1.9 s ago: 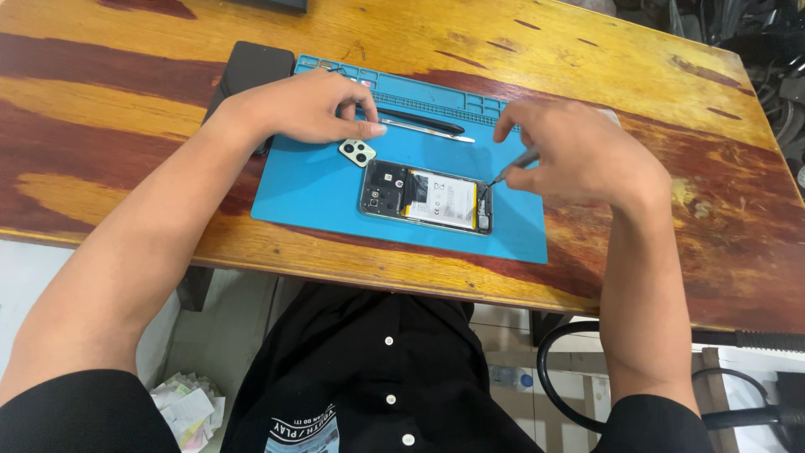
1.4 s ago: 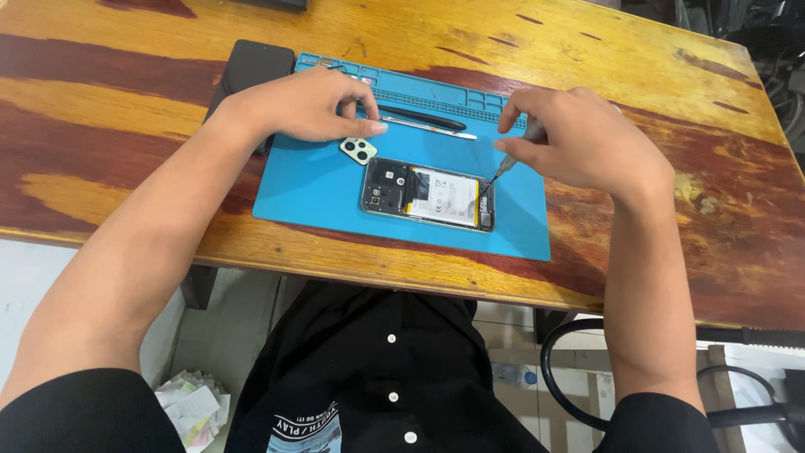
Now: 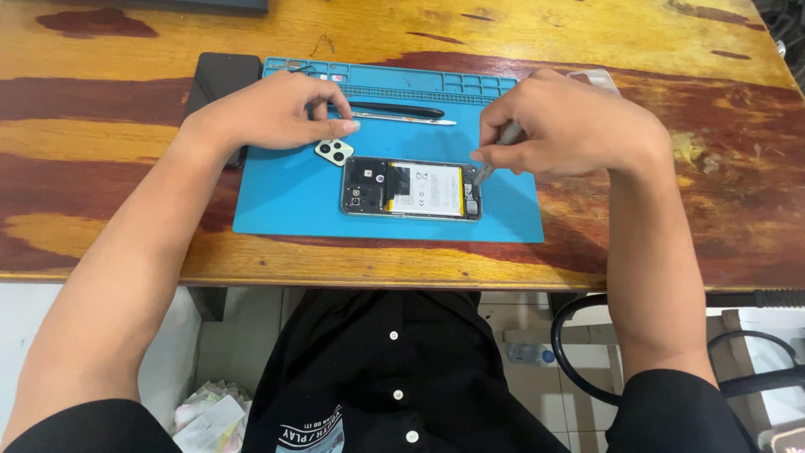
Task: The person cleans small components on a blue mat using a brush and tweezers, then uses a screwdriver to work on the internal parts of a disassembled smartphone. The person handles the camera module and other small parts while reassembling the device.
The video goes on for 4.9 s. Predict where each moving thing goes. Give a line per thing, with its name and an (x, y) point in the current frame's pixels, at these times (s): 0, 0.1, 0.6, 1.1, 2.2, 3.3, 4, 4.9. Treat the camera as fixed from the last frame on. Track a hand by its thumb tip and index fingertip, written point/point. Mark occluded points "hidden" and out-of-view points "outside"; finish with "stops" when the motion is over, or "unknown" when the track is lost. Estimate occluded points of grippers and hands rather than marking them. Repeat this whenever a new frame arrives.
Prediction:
gray precision screwdriver: (507, 138) (507, 137) (505, 137) (505, 137) (498, 156) (495, 140) stops
right hand: (484, 156)/(493, 151) (480, 156)/(489, 151) (479, 152)/(494, 155) (480, 154)/(490, 152) (489, 179)/(484, 169) (475, 149)/(479, 148) (469, 148)/(478, 152) (474, 158)/(488, 130)

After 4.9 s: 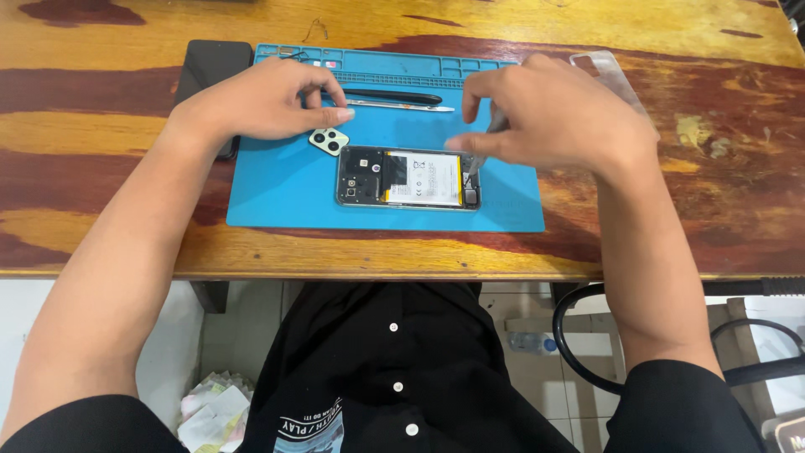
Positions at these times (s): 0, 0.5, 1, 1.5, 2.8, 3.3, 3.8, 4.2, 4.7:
pale camera lens cover: (328, 140) (328, 140) (328, 140) (328, 140) (318, 152) (313, 168) stops
left hand: (345, 124)/(341, 108) (345, 125)/(340, 110) (345, 125)/(340, 109) (345, 124)/(340, 109) (319, 177)/(320, 144) (334, 159)/(312, 141) stops
right hand: (475, 147)/(490, 118) (476, 175)/(449, 118) (482, 159)/(466, 105) (467, 141)/(471, 96) (489, 158)/(474, 125) (489, 146)/(494, 136) (487, 147)/(504, 145) stops

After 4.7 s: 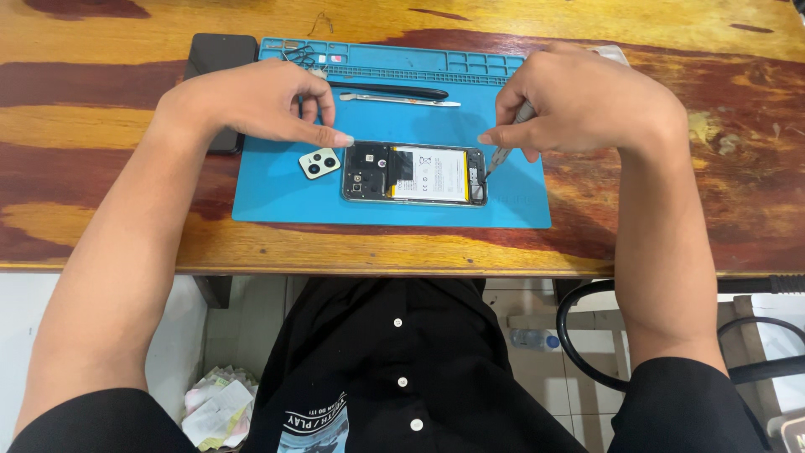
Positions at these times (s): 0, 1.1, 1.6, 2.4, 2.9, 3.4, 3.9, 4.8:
gray precision screwdriver: (521, 120) (522, 129) (518, 129) (513, 123) (519, 115) (513, 106) (512, 104) (506, 88)
opened smartphone with exposed battery: (414, 174) (414, 174) (414, 174) (414, 174) (411, 165) (408, 152) stops
left hand: (342, 153)/(319, 131) (341, 150)/(317, 130) (340, 148)/(316, 129) (395, 211)/(406, 125) (412, 198)/(421, 128) (410, 184)/(412, 117) (410, 188)/(407, 134) (409, 196)/(413, 135)
right hand: (492, 137)/(519, 142) (510, 186)/(518, 117) (499, 165)/(509, 134) (493, 153)/(505, 123) (497, 124)/(492, 110) (474, 145)/(477, 91) (481, 107)/(505, 101) (481, 84)/(501, 86)

